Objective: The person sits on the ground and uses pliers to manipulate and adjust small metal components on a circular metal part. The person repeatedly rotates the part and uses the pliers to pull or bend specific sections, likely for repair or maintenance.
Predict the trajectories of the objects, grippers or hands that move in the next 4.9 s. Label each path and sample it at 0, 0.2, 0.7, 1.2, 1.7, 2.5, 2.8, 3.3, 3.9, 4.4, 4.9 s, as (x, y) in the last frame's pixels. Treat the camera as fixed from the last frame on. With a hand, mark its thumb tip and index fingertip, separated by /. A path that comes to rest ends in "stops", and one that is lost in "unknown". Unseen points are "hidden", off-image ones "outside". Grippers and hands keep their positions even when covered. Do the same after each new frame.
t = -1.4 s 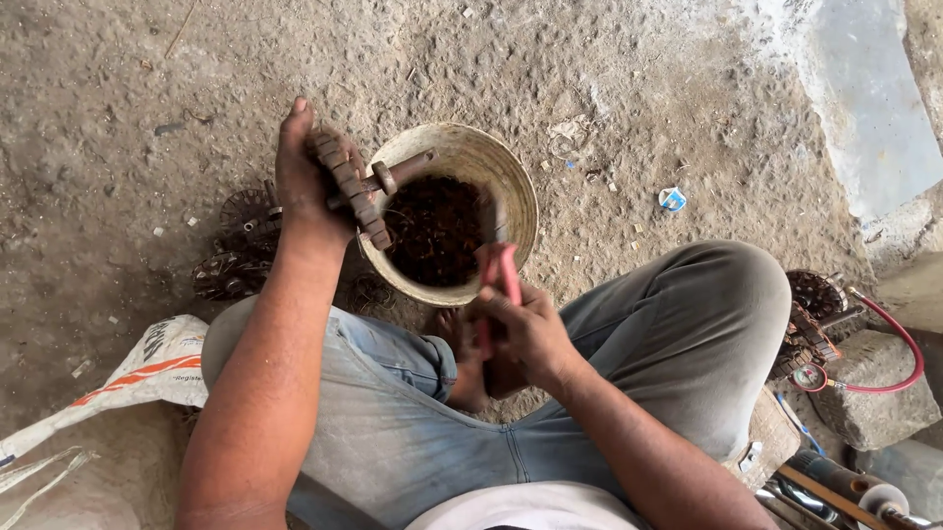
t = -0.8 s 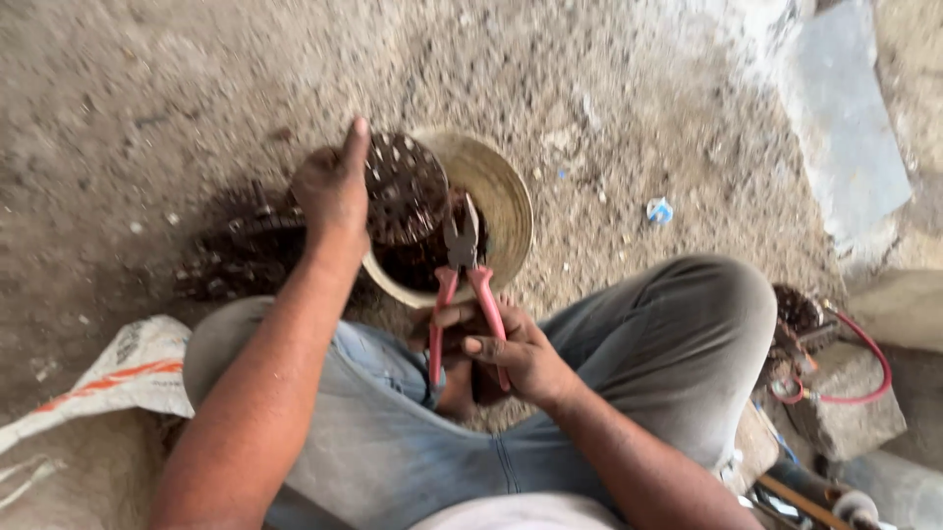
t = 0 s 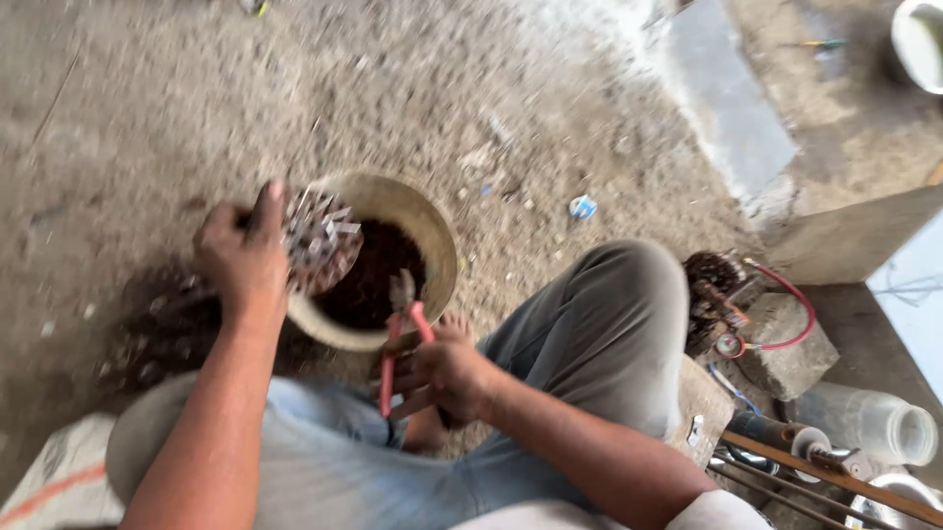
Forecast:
round slotted metal stator with shaft: (312, 241) (308, 235) (312, 231) (321, 234) (326, 234) (323, 225) (321, 231) (258, 211) (274, 220) (312, 228) (307, 240)
red-handled pliers: (405, 324) (399, 310) (374, 314) (386, 304) (378, 309) (399, 305) (399, 304) (395, 347) (393, 312) (394, 315) (391, 303)
left hand: (275, 185)/(265, 224) (269, 184)/(259, 227) (272, 187)/(263, 232) (282, 196)/(270, 236) (281, 195)/(273, 236) (277, 200)/(267, 234) (283, 196)/(270, 236) (186, 180)/(201, 224) (194, 181)/(219, 219) (258, 188)/(289, 200) (267, 190)/(321, 227)
right hand: (415, 365)/(390, 341) (425, 373)/(386, 341) (419, 385)/(373, 357) (424, 362)/(389, 354) (427, 376)/(380, 359) (428, 325)/(415, 359) (415, 325)/(410, 356) (407, 369)/(391, 379) (399, 363)/(380, 343) (415, 375)/(385, 334) (400, 353)/(395, 318)

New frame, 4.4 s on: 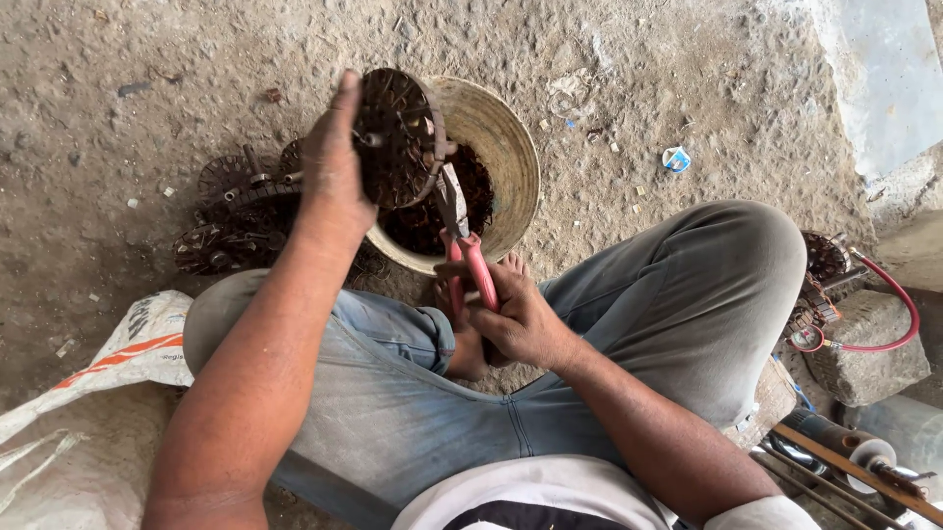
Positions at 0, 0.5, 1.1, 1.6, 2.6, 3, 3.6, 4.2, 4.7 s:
round slotted metal stator with shaft: (395, 138) (388, 151) (408, 150) (408, 139) (392, 143) (392, 146) (450, 188) (457, 198) (396, 137)
red-handled pliers: (463, 247) (464, 235) (478, 232) (488, 230) (483, 232) (457, 261) (516, 210) (506, 206) (469, 229)
left hand: (347, 82)/(374, 103) (354, 88)/(405, 139) (385, 95)/(413, 123) (397, 102)/(374, 122) (346, 103)/(368, 107) (348, 89)/(352, 96) (427, 136)/(407, 168) (459, 157)/(461, 158) (363, 101)/(414, 113)
right hand: (474, 313)/(450, 266) (465, 289)/(465, 252) (482, 285)/(495, 265) (481, 276)/(491, 253) (483, 273)/(494, 281) (456, 292)/(462, 286) (497, 262)/(483, 230) (493, 284)/(470, 230) (467, 292)/(456, 239)

